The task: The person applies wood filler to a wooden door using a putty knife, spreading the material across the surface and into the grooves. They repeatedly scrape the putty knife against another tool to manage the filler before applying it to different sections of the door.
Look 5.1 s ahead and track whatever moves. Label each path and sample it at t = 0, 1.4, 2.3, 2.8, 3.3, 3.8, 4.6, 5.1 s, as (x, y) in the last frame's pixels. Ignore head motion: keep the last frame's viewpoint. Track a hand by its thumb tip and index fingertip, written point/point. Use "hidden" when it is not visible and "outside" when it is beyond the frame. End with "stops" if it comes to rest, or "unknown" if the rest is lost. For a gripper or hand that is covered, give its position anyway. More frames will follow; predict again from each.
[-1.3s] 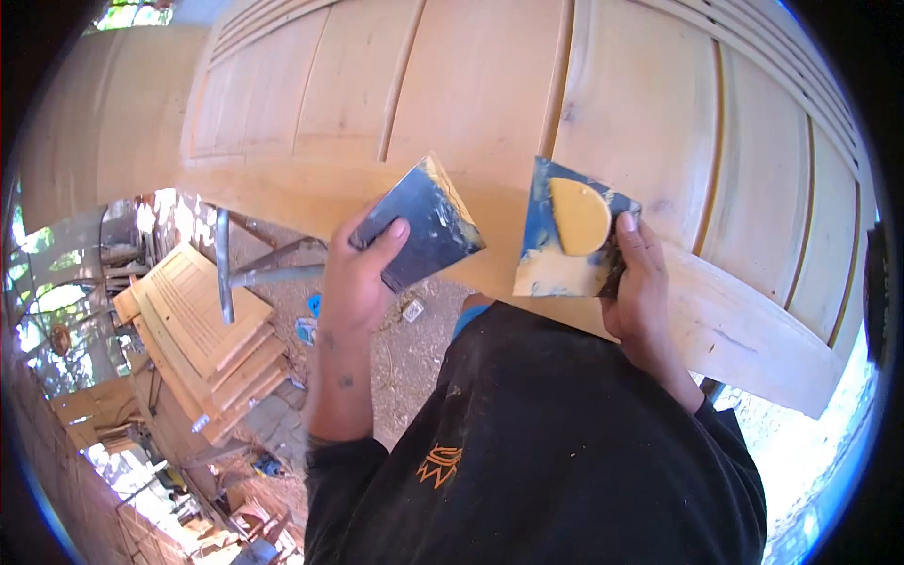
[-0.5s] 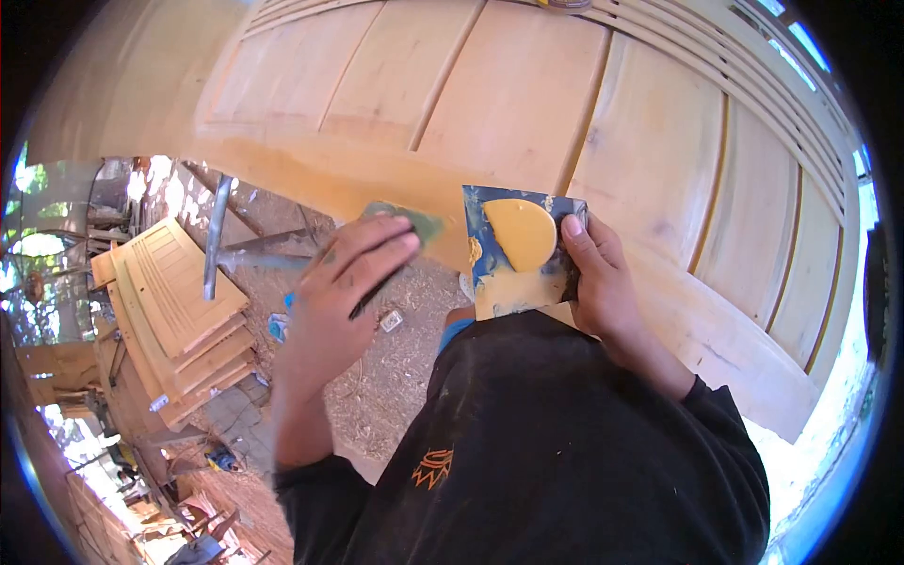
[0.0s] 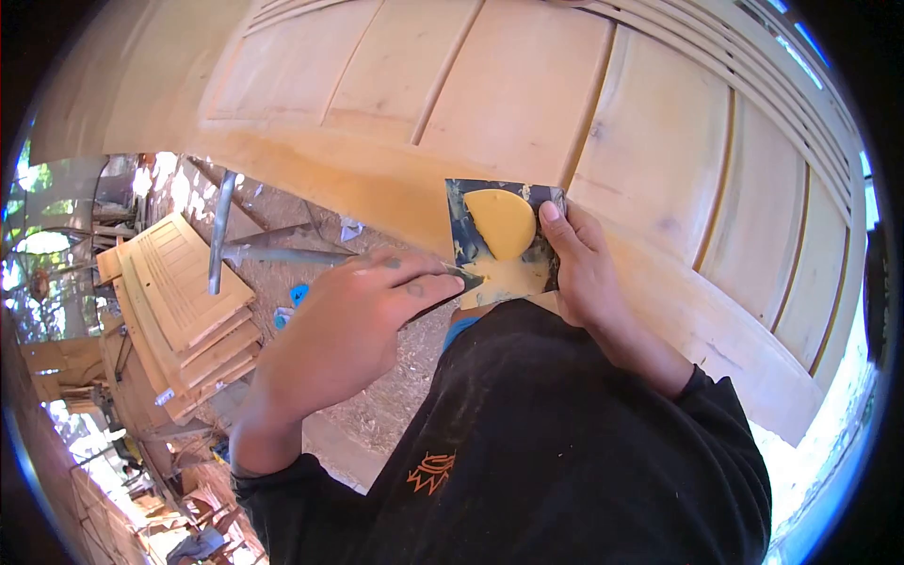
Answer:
dark metal putty scraper: (452, 282) (172, 160) (190, 124) (209, 129) (205, 132) (201, 135) (283, 117) (393, 142)
blue metal scraper with blob of yellow filler: (501, 240) (335, 123) (298, 110) (290, 105) (292, 118) (348, 123) (486, 172) (515, 185)
left hand: (385, 320)/(452, 283) (167, 167)/(170, 153) (189, 128)/(193, 121) (206, 139)/(210, 126) (186, 131)/(193, 116) (201, 134)/(212, 124) (283, 122)/(291, 113) (384, 164)/(391, 144)
right hand: (547, 201)/(515, 207) (335, 104)/(346, 101) (292, 89)/(305, 89) (289, 84)/(297, 84) (293, 98)/(301, 99) (350, 106)/(359, 105) (535, 156)/(526, 159) (569, 174)/(544, 167)

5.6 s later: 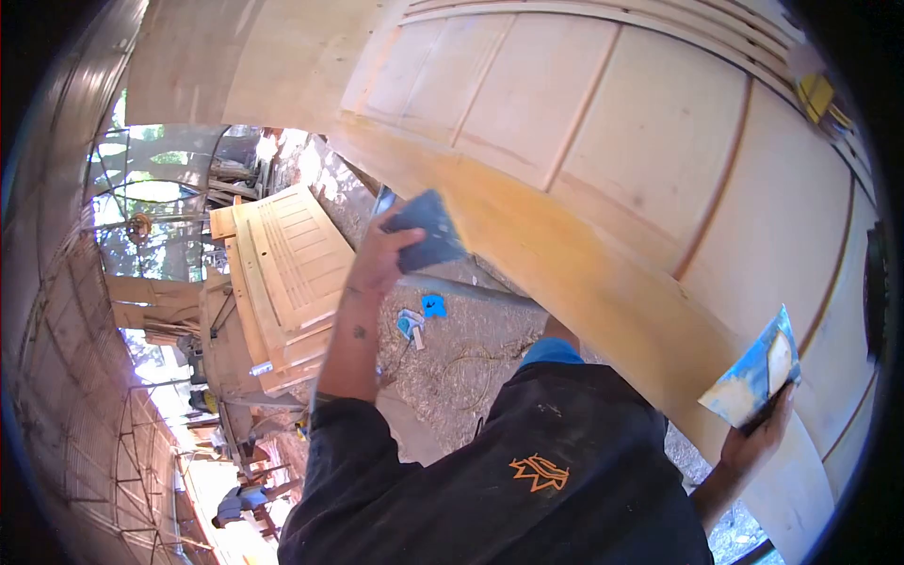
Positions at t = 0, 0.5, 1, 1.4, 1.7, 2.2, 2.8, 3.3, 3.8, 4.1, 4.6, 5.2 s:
dark metal putty scraper: (428, 232) (326, 127) (344, 132) (405, 140) (337, 149) (375, 174) (494, 250) (631, 362) (666, 503) (526, 455) (531, 320) (604, 351)
blue metal scraper with blob of yellow filler: (757, 374) (647, 301) (556, 263) (565, 271) (627, 338) (586, 285) (642, 382) (644, 467) (618, 499) (572, 481) (508, 407) (573, 417)
left hand: (424, 234)/(427, 201) (324, 125)/(332, 117) (344, 128)/(353, 122) (396, 154)/(410, 148) (334, 145)/(343, 135) (375, 177)/(386, 164) (497, 257)/(518, 232) (633, 371)/(647, 346) (654, 503)/(682, 501) (511, 433)/(498, 465) (515, 288)/(530, 340) (616, 300)/(608, 358)
right hand: (790, 395)/(785, 364) (644, 302)/(676, 302) (568, 262)/(587, 247) (599, 280)/(595, 255) (643, 362)/(656, 338) (614, 297)/(620, 277) (668, 426)/(670, 403) (640, 506)/(650, 488) (612, 528)/(629, 513) (566, 518)/(587, 496) (505, 459)/(520, 433) (569, 459)/(580, 435)

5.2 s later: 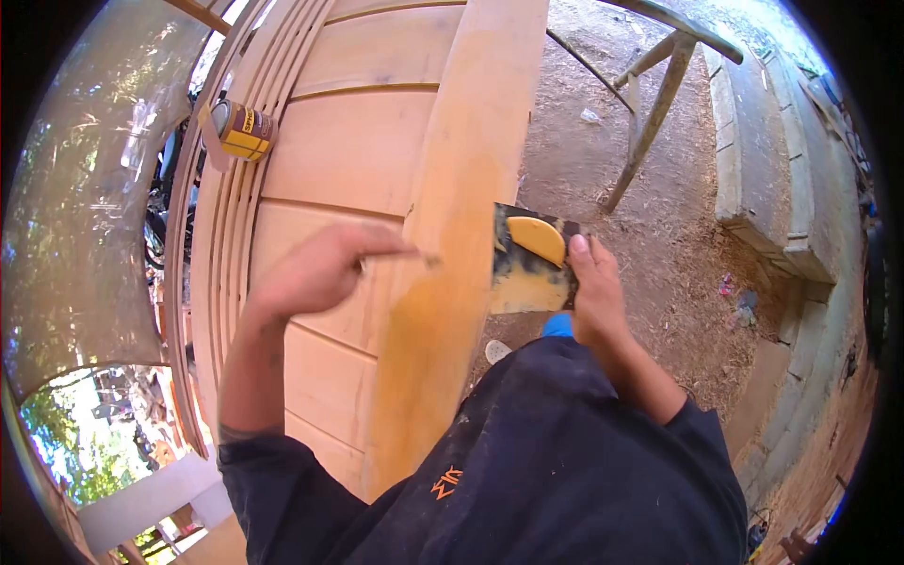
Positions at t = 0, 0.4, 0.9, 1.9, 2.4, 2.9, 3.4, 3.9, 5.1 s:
dark metal putty scraper: (412, 257) (426, 141) (418, 200) (410, 285) (381, 440) (467, 128) (391, 346) (452, 135) (399, 367)
blue metal scraper with blob of yellow filler: (533, 258) (579, 261) (613, 267) (586, 336) (582, 377) (617, 346) (610, 343) (630, 337) (587, 385)
left hand: (357, 265)/(416, 250) (384, 149)/(427, 138) (387, 220)/(422, 201) (381, 290)/(406, 281) (364, 448)/(385, 437) (438, 133)/(472, 126) (389, 363)/(414, 351) (440, 133)/(457, 131) (378, 376)/(406, 361)
right hand: (579, 233)/(552, 240) (617, 241)/(596, 244) (651, 252)/(629, 247) (629, 325)/(607, 313) (622, 363)/(597, 353) (656, 332)/(634, 323) (650, 338)/(630, 322) (668, 332)/(650, 313) (625, 381)/(603, 363)

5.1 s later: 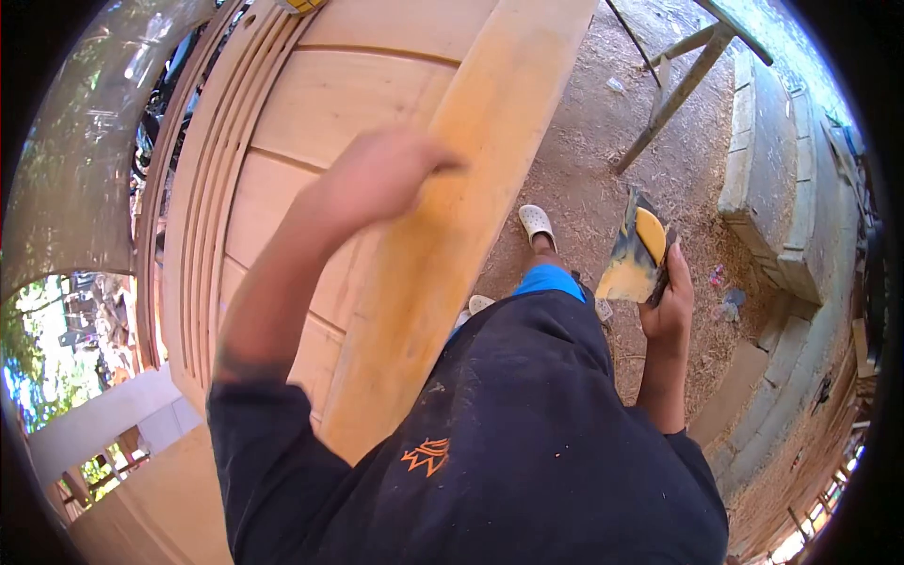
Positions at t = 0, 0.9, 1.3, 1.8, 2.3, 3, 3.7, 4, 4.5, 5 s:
dark metal putty scraper: (444, 167) (374, 373) (551, 66) (565, 168) (563, 94) (558, 79) (445, 262) (390, 371) (563, 47) (442, 318)
blue metal scraper with blob of yellow filler: (636, 250) (625, 233) (669, 254) (686, 260) (694, 252) (687, 296) (665, 265) (640, 292) (669, 294) (610, 243)
left hand: (416, 172)/(453, 162) (361, 389)/(388, 375) (555, 96)/(583, 76) (565, 217)/(589, 235) (531, 87)/(567, 94) (531, 76)/(574, 81) (443, 282)/(474, 266) (384, 388)/(418, 372) (540, 39)/(569, 51) (410, 326)/(437, 316)
right hand: (677, 247)/(653, 226) (667, 222)/(638, 206) (707, 249)/(685, 230) (717, 266)/(703, 246) (729, 252)/(711, 232) (721, 302)/(705, 279) (703, 263)/(685, 240) (678, 285)/(656, 267) (705, 292)/(689, 269) (652, 231)/(621, 210)

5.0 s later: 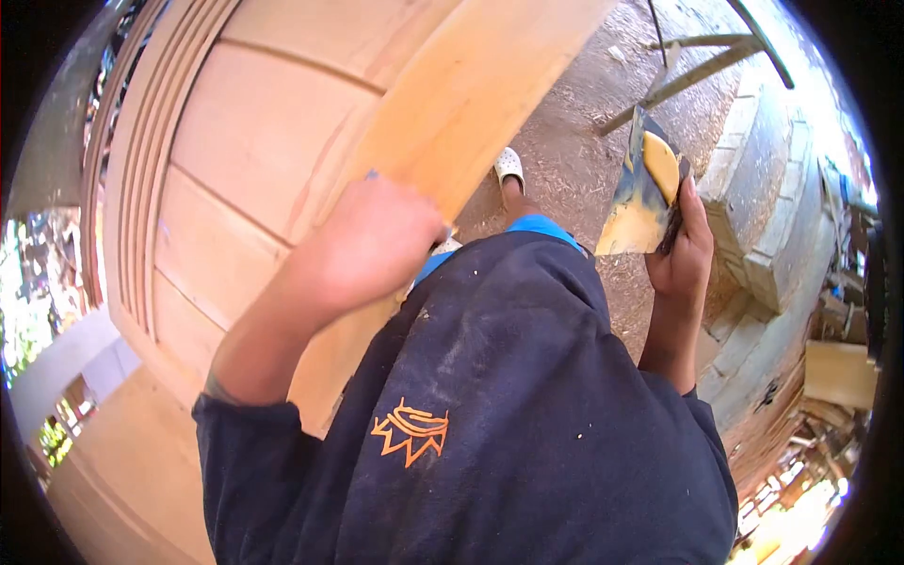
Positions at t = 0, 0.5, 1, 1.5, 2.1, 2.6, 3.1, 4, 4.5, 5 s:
dark metal putty scraper: (435, 237) (348, 294) (266, 335) (320, 449) (432, 453) (294, 444) (281, 393) (291, 316) stops
blue metal scraper with blob of yellow filler: (644, 186) (626, 211) (538, 192) (457, 93) (370, 208) (343, 166) (408, 122) (456, 34) (470, 19) (488, 17)
left hand: (394, 243)/(427, 235) (319, 301)/(356, 287) (266, 360)/(250, 313) (334, 470)/(297, 457) (444, 466)/(419, 464) (301, 463)/(285, 450) (293, 423)/(271, 385) (317, 318)/(290, 294) (350, 310)/(321, 281) (301, 316)/(286, 296)
right hand: (692, 186)/(663, 155) (674, 208)/(641, 177) (586, 158)/(540, 146) (465, 32)/(430, 61) (336, 152)/(332, 187) (326, 125)/(310, 142) (391, 72)/(372, 94) outside/(418, 17) outside outside

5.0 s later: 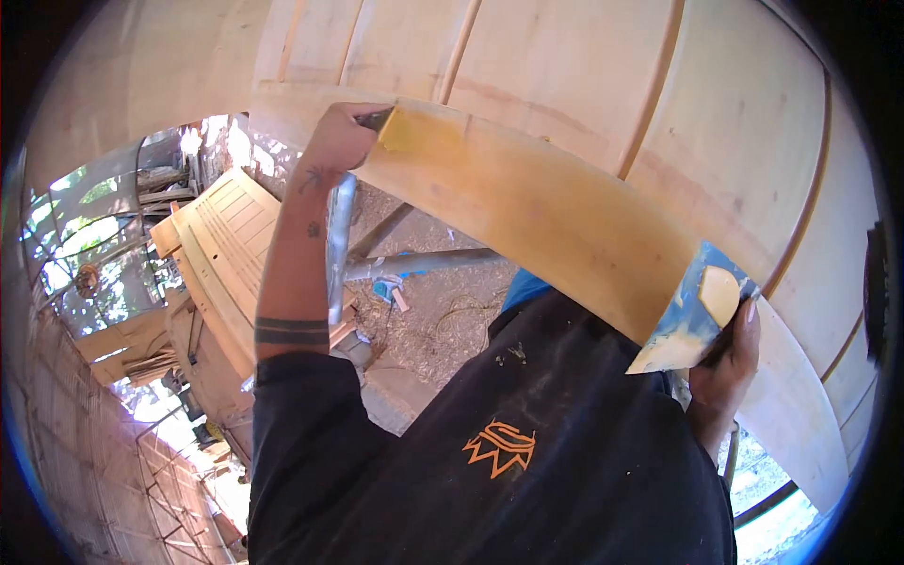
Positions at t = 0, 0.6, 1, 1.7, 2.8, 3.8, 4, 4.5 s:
dark metal putty scraper: (376, 124) (363, 145) (411, 124) (516, 67) (488, 308) (380, 288) (473, 254) (458, 217)
blue metal scraper with blob of yellow filler: (695, 312) (713, 335) (730, 346) (768, 361) (634, 213) (561, 230) (551, 222) (557, 242)
left hand: (381, 140)/(398, 110) (372, 149)/(389, 123) (438, 146)/(444, 119) (496, 59)/(522, 59) (447, 332)/(456, 332) (408, 305)/(378, 270) (469, 291)/(459, 307) (456, 260)/(450, 248)
right hand: (755, 306)/(724, 271) (769, 338)/(746, 303) (778, 360)/(763, 322) (796, 391)/(799, 351) (707, 242)/(663, 197) (654, 241)/(608, 206) (635, 232)/(580, 200) (637, 229)/(581, 202)

